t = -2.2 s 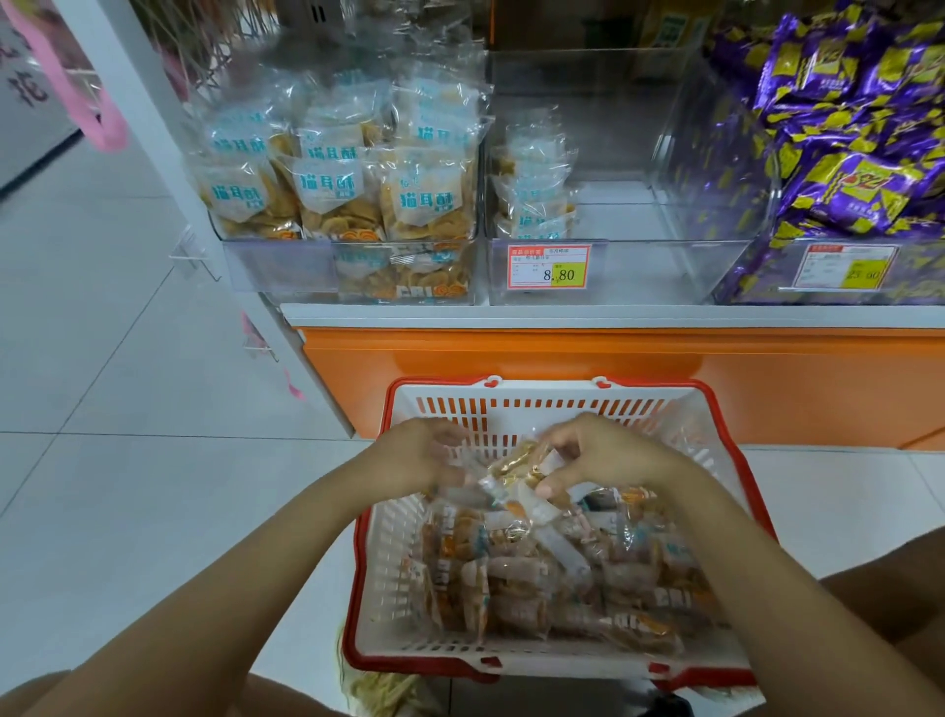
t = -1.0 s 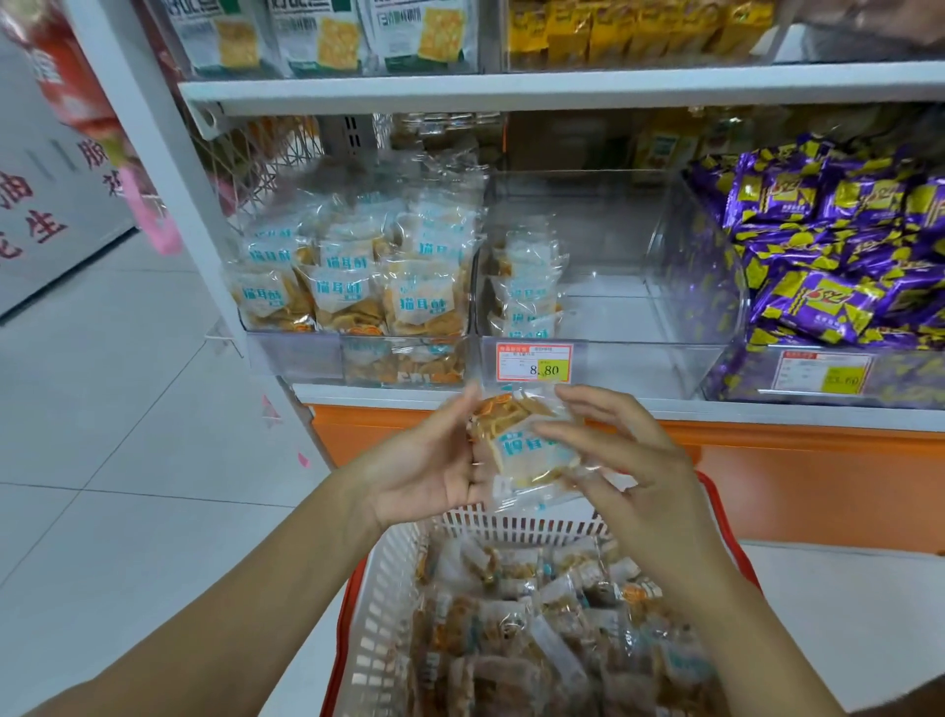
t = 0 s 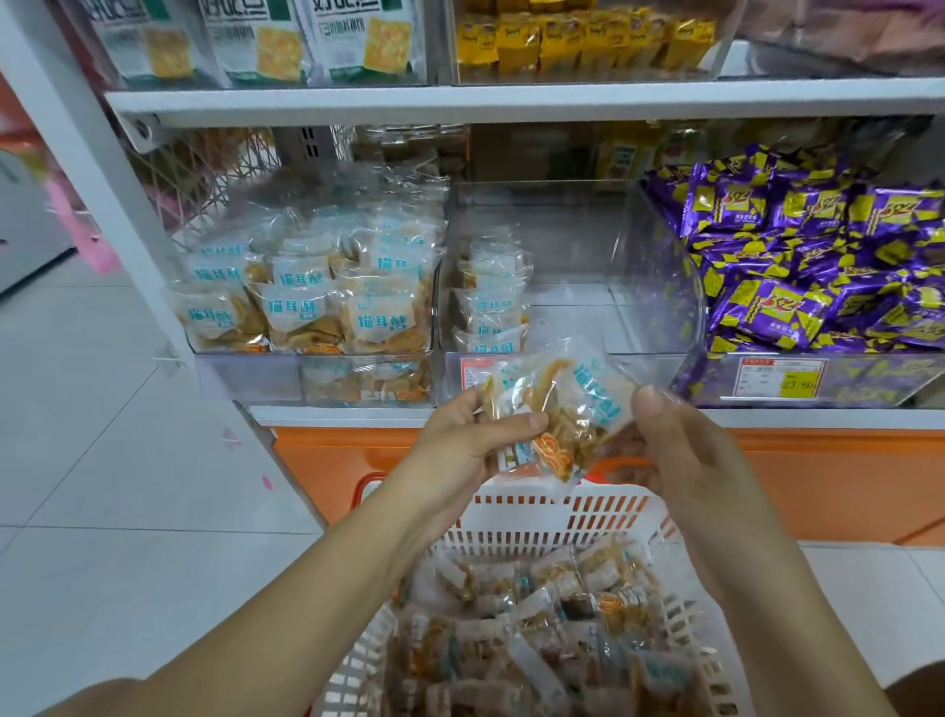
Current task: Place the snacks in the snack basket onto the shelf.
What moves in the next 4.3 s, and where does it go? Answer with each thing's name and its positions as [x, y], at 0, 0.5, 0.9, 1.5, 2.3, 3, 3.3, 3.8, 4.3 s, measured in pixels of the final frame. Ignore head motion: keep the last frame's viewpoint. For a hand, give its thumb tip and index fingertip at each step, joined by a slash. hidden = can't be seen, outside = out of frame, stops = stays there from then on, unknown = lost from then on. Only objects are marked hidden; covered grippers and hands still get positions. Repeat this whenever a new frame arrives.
clear snack packet with teal lettering: [579, 405] [558, 402] [519, 271] [567, 296] [553, 332] [511, 345] [493, 346] [486, 352] hidden
clear snack packet with teal lettering: [514, 414] [515, 391] hidden hidden hidden hidden hidden hidden hidden
left hand: [544, 434]/[535, 398] [551, 420]/[547, 378] [527, 301]/[528, 265] [528, 327]/[488, 366] [523, 283]/[493, 352] [496, 305]/[485, 323] [489, 314]/[477, 311] [499, 310]/[486, 326] [531, 358]/[514, 340]
right hand: [634, 400]/[584, 402] [579, 415]/[606, 364] [523, 294]/[514, 257] [571, 333]/[563, 286] [580, 363]/[551, 335] [531, 359]/[527, 377] [503, 359]/[504, 372] [486, 361]/[492, 362] [535, 350]/[532, 367]

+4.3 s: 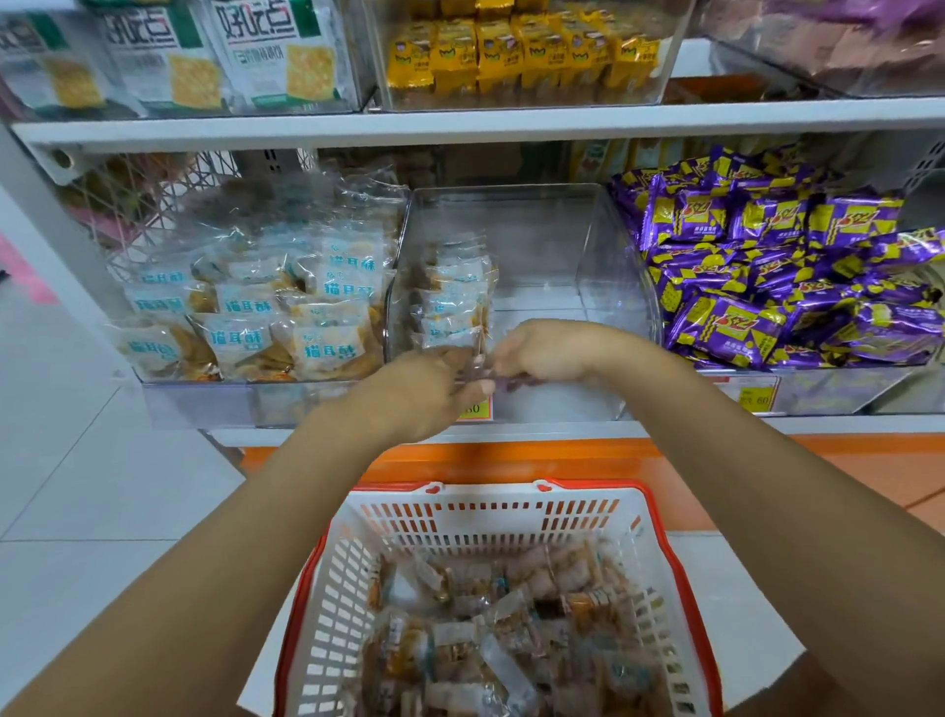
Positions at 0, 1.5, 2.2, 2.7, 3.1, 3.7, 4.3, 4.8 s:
clear snack packet with teal lettering: hidden [544, 568] [546, 555] [480, 512] [455, 562] [436, 572] [448, 576] [464, 583]
clear snack packet with teal lettering: hidden hidden hidden hidden hidden [515, 512] [496, 585] [451, 550]
left hand: [488, 382]/[474, 359] [333, 593]/[309, 607] [358, 587]/[342, 598] [434, 507]/[464, 605] [442, 543]/[458, 548] [428, 550]/[439, 544] [444, 506]/[480, 531] [443, 500]/[487, 524]
right hand: [494, 371]/[492, 387] [548, 583]/[563, 555] [544, 558]/[565, 575] [488, 540]/[488, 539] [479, 594]/[473, 529] [547, 504]/[538, 501] [514, 552]/[520, 526] [485, 554]/[464, 530]

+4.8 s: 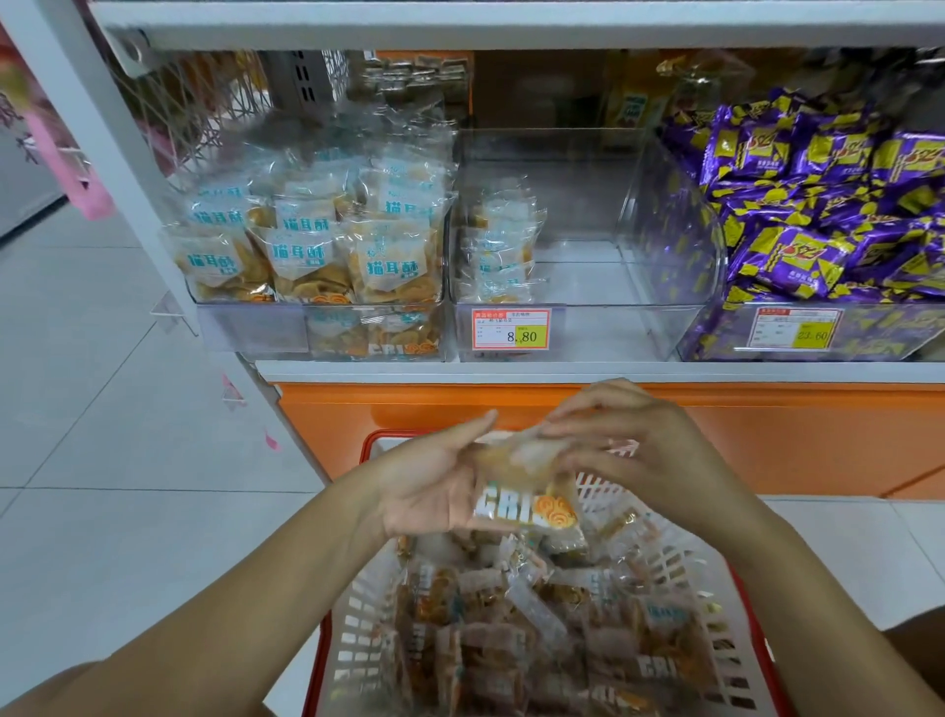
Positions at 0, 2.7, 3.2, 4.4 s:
clear snack packet with teal lettering: [524, 500] [562, 211] stops
clear snack packet with teal lettering: [520, 458] [562, 211] stops
left hand: [505, 418]/[545, 447] [507, 309]/[512, 265] [408, 488]/[416, 502] [438, 486]/[438, 539]
right hand: [554, 464]/[535, 438] [551, 182]/[554, 190] [538, 428]/[550, 447] [531, 499]/[527, 488]

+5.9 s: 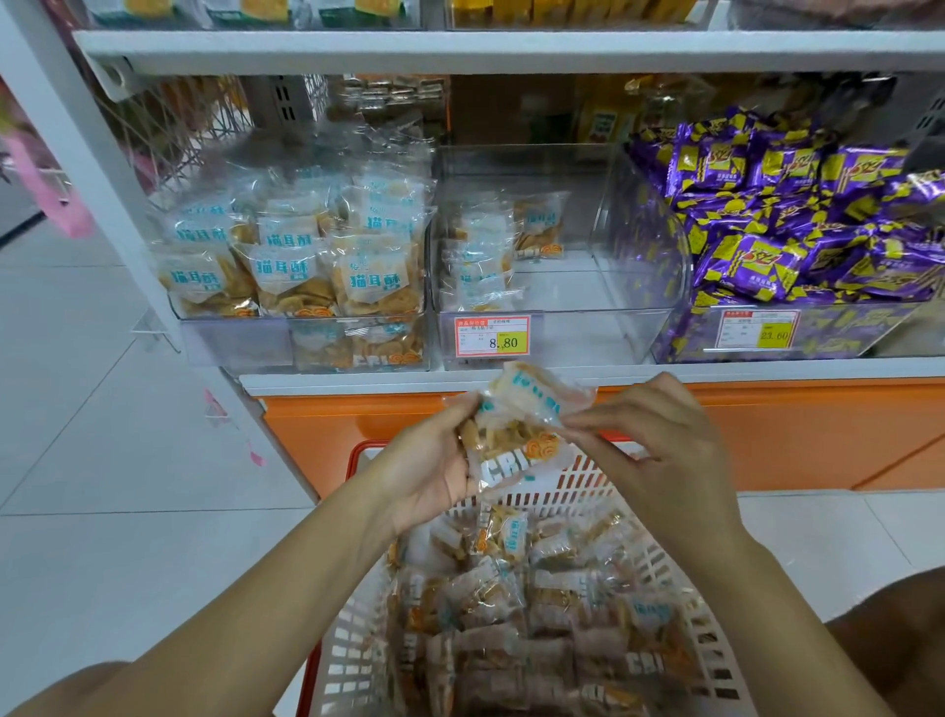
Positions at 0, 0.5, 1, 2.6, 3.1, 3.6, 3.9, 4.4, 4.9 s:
pair of clear snack packets with teal lettering: [517, 426] [528, 418] [550, 421] [541, 241] stops
left hand: [477, 396]/[519, 408] [534, 438]/[555, 413] [569, 458]/[562, 407] [469, 326]/[478, 326] [467, 328]/[476, 323] [442, 417]/[447, 403] [370, 548]/[359, 522] [355, 552]/[331, 560] [357, 543]/[324, 559]
right hand: [567, 419]/[570, 417] [518, 421]/[538, 443] [548, 405]/[521, 357] [543, 241]/[552, 236] [531, 259]/[573, 233] [535, 250]/[566, 274] [493, 510]/[511, 505] [464, 622]/[498, 578] [488, 640]/[474, 625]

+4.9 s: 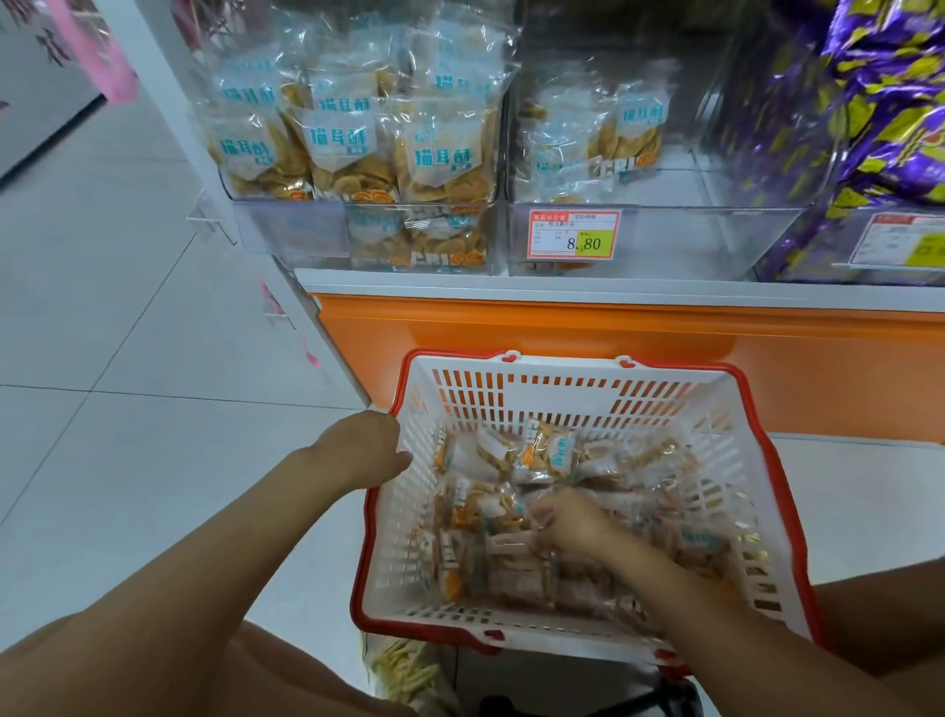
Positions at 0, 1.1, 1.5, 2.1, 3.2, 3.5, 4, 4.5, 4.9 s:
clear snack packet with teal lettering: [512, 510] [498, 345] [527, 370] [570, 347] [649, 141] [634, 143] [634, 136] [639, 150] [639, 150]
clear snack packet with teal lettering: hidden [590, 319] [648, 333] [578, 342] [664, 143] [640, 148] [637, 141] [640, 158] [640, 158]
left hand: [410, 445]/[380, 456] [536, 349]/[543, 341] [515, 345]/[524, 364] [592, 341]/[571, 323] [555, 230]/[555, 245] [553, 231]/[557, 243] [548, 233]/[552, 244] [563, 269]/[562, 238] [517, 336]/[519, 342]
right hand: [530, 545]/[517, 531] [571, 363]/[577, 323] [658, 317]/[662, 309] [586, 333]/[595, 304] [666, 162]/[674, 157] [631, 172]/[653, 144] [636, 137]/[632, 139] [663, 129]/[686, 122] [673, 213]/[711, 248]

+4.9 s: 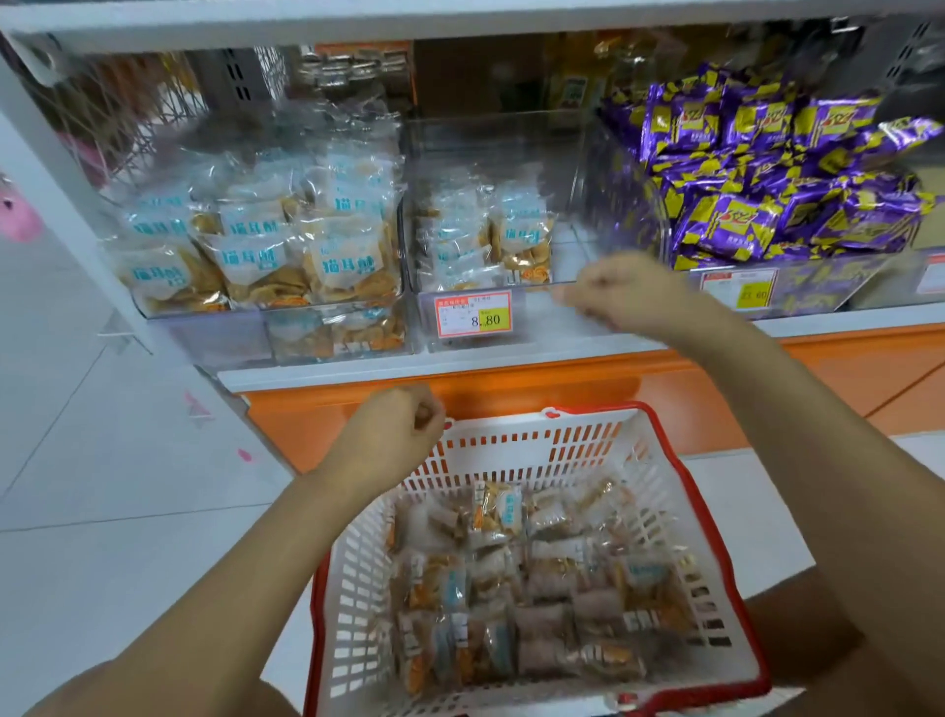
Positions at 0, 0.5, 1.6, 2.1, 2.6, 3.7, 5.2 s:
clear snack packet with teal lettering: [647, 584] hidden [632, 598] [628, 601] [637, 606] [464, 438] [515, 190]
clear snack packet with teal lettering: hidden hidden hidden hidden hidden [545, 473] [531, 210]
left hand: [439, 410]/[442, 415] [383, 561]/[359, 572] [382, 567]/[353, 570] [386, 567]/[359, 567] [388, 566]/[361, 567] [468, 464]/[479, 439] [520, 236]/[497, 236]
right hand: [549, 291]/[583, 317] [622, 592]/[592, 545] [632, 607]/[649, 599] [636, 606]/[623, 565] [652, 611]/[636, 591] [559, 479]/[545, 443] [535, 256]/[517, 228]

